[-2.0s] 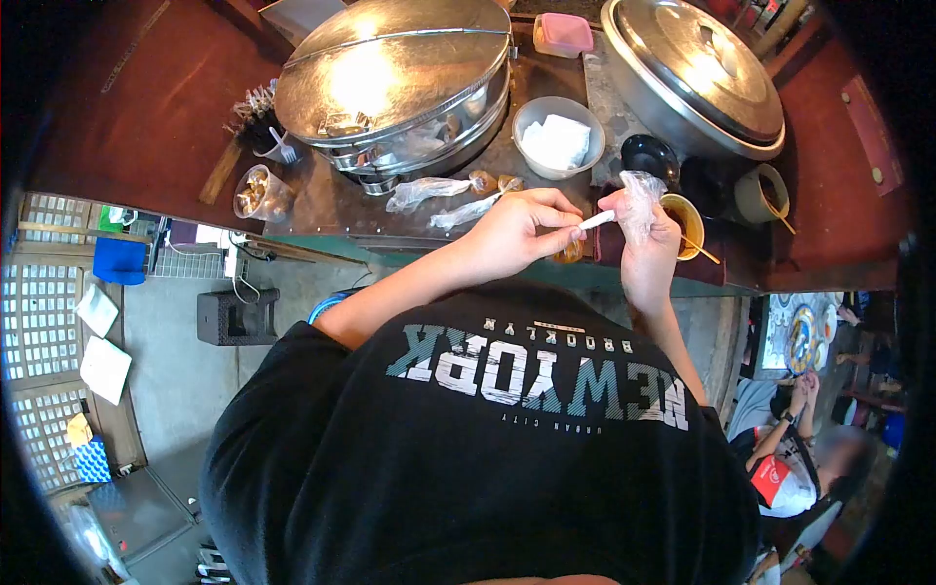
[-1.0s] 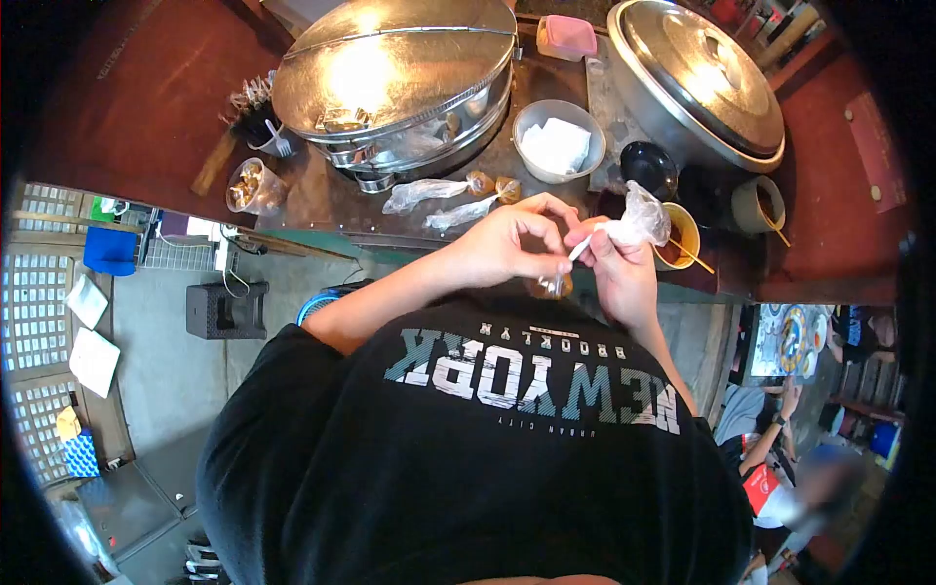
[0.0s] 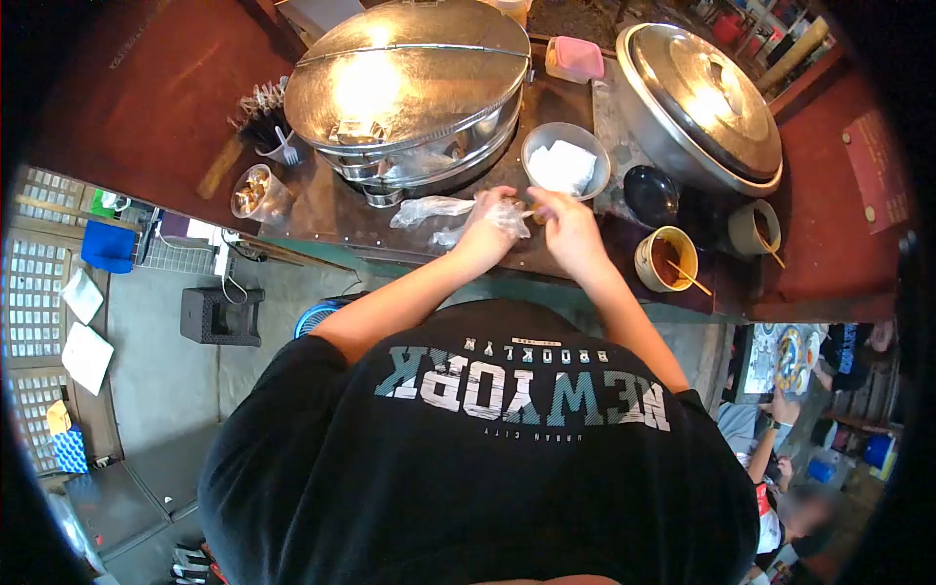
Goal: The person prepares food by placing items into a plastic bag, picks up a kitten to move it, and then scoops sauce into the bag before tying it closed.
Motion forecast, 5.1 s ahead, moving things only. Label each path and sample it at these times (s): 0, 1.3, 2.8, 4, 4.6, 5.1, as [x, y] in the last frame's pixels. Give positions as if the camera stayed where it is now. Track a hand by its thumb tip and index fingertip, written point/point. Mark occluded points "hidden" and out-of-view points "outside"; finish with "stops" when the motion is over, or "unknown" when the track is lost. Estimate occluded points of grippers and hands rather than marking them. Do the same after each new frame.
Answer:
open clear plastic bag: hidden [558, 244] [535, 243] [533, 249] [532, 223] [532, 211]
left hand: [521, 224]/[514, 194] [563, 240]/[561, 235] [533, 218]/[540, 230] [521, 254]/[527, 214] [478, 220]/[490, 181] [508, 206]/[505, 179]
right hand: [551, 215]/[534, 197] [565, 246]/[566, 223] [547, 239]/[552, 242] [568, 244]/[576, 245] [593, 237]/[594, 222] [573, 233]/[572, 230]

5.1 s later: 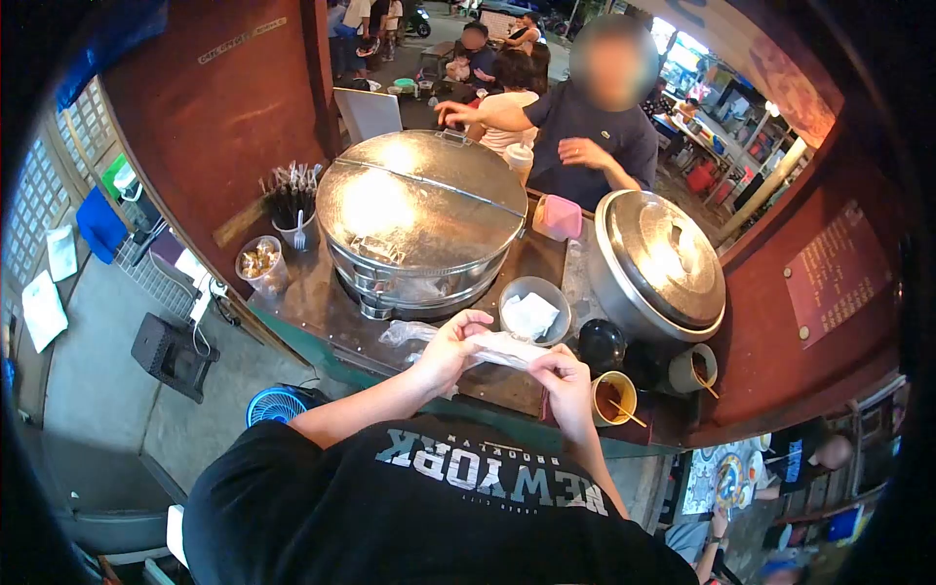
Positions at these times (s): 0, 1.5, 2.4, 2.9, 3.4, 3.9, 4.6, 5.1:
open clear plastic bag: [506, 350] [514, 382] [506, 373] [554, 396] [582, 416] [680, 506] [692, 481] [725, 448]
left hand: [488, 343]/[489, 321] [523, 363]/[542, 340] [509, 360]/[515, 346] [556, 384]/[565, 378] [590, 399]/[597, 395] [683, 486]/[687, 487] [703, 471]/[698, 460] [734, 439]/[731, 431]
right hand: [536, 371]/[536, 368] [531, 381]/[527, 351] [524, 358]/[528, 350] [572, 403]/[588, 389] [589, 430]/[616, 408] [677, 529]/[696, 482] [711, 493]/[705, 496] [721, 405]/[715, 405]

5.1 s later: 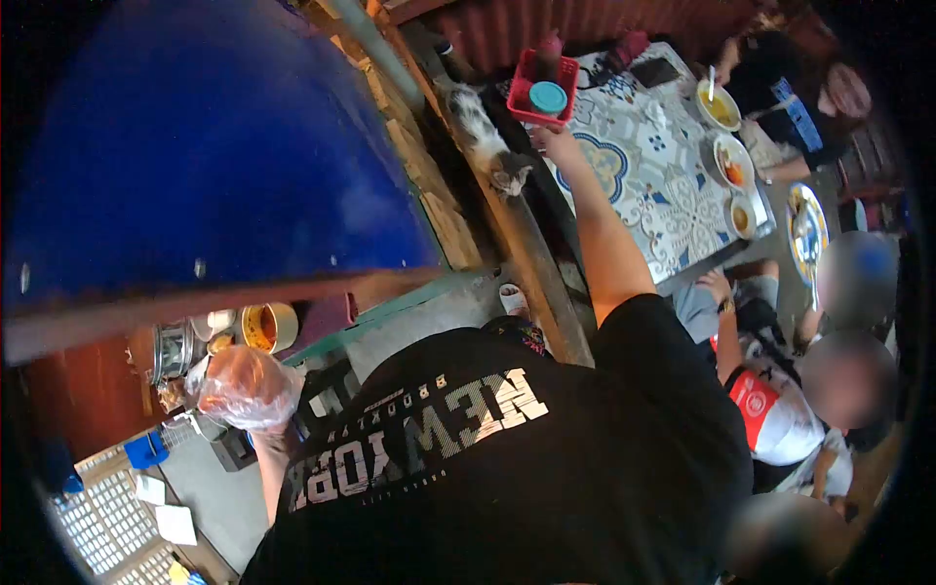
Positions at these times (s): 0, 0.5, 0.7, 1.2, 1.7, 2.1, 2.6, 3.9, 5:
open clear plastic bag: [249, 389] [282, 410] [281, 412] [281, 417] [261, 479] [295, 558] [277, 583] [217, 552] [204, 538]
white and grey kitten: [484, 136] [477, 133] [476, 132] [470, 131] [508, 205] [479, 374] [304, 479] [212, 469] [215, 462]
left hand: [215, 396]/[230, 370] [220, 396]/[241, 368] [227, 405]/[250, 374] [226, 428]/[253, 396] [233, 488]/[245, 460] [279, 562]/[280, 547] outside/[272, 580] [218, 558]/[217, 554] [198, 537]/[199, 534]
right hand: [535, 128]/[530, 132] [481, 113]/[467, 130] [485, 109]/[462, 127] [479, 114]/[460, 139] [513, 175]/[493, 191] [452, 367]/[454, 368] [296, 476]/[312, 477] [205, 468]/[209, 467] [317, 524]/[320, 520]

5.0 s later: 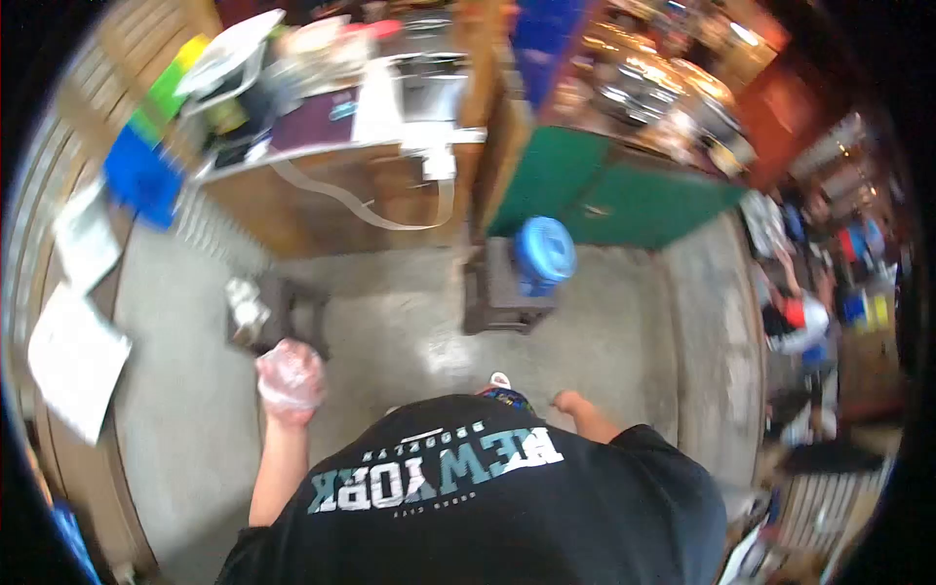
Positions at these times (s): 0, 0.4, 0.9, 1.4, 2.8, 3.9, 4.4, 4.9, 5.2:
open clear plastic bag: [291, 376] [635, 311] [728, 236] [735, 167] [717, 148] stops
left hand: [255, 366]/[283, 350] [634, 278]/[639, 297] [725, 211]/[734, 224] [733, 155]/[734, 156] [714, 138]/[716, 139] [717, 142]/[716, 141] [720, 141]/[717, 141] [717, 143]/[715, 143] [714, 145]/[716, 146]
right hand: [554, 409]/[555, 405] [617, 432]/[614, 432] [686, 345]/[681, 347] [746, 221]/[745, 218] [744, 158]/[743, 156] stops

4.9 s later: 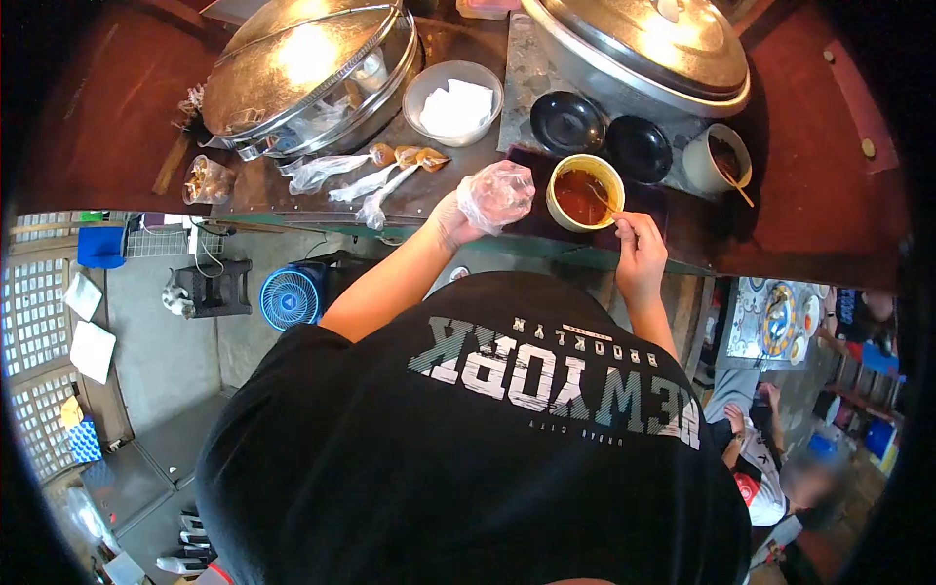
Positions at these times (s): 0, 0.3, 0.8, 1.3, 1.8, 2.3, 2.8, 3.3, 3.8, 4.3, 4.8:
open clear plastic bag: [494, 196] [500, 200] [510, 209] stops
long gold spoon: [605, 203] [599, 208] [602, 209] [596, 218] [600, 210] [606, 208] [608, 206] [612, 203] [594, 202] [549, 227] [573, 207]
left hand: [486, 173]/[511, 162] [490, 174]/[514, 171] [501, 186]/[525, 179] [504, 185]/[528, 181] stops
right hand: [623, 221]/[618, 217] [625, 225]/[617, 224] [630, 222]/[623, 221] [631, 227]/[616, 225] [649, 222]/[637, 218] [657, 224]/[646, 218] [658, 222]/[648, 218] [659, 221]/[650, 215] [647, 219]/[632, 215] [564, 258]/[561, 246] [626, 216]/[608, 212]

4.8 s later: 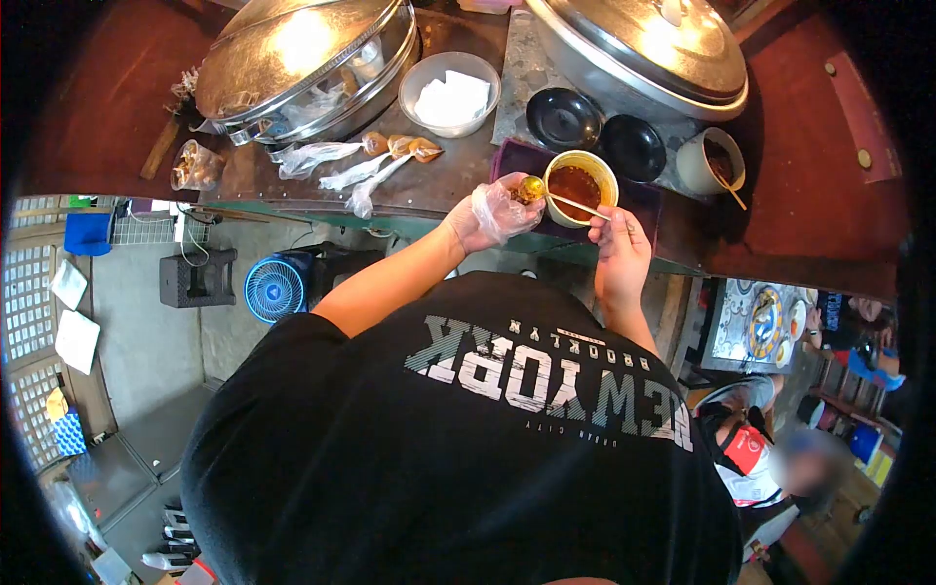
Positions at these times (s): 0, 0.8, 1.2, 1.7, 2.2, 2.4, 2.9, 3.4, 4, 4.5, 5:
long gold spoon: [567, 202] [585, 203] [591, 204] [596, 201] [559, 207] [567, 204] [598, 193] [587, 201] [592, 199] [559, 206] [581, 198]
right hand: [620, 212]/[602, 209] [622, 214]/[609, 210] [639, 218]/[628, 214] [647, 219]/[635, 213] [599, 226]/[588, 221] [614, 222]/[600, 217] [652, 216]/[640, 208] [634, 213]/[622, 209] [644, 216]/[632, 210] [596, 224]/[586, 221] [638, 215]/[622, 209]

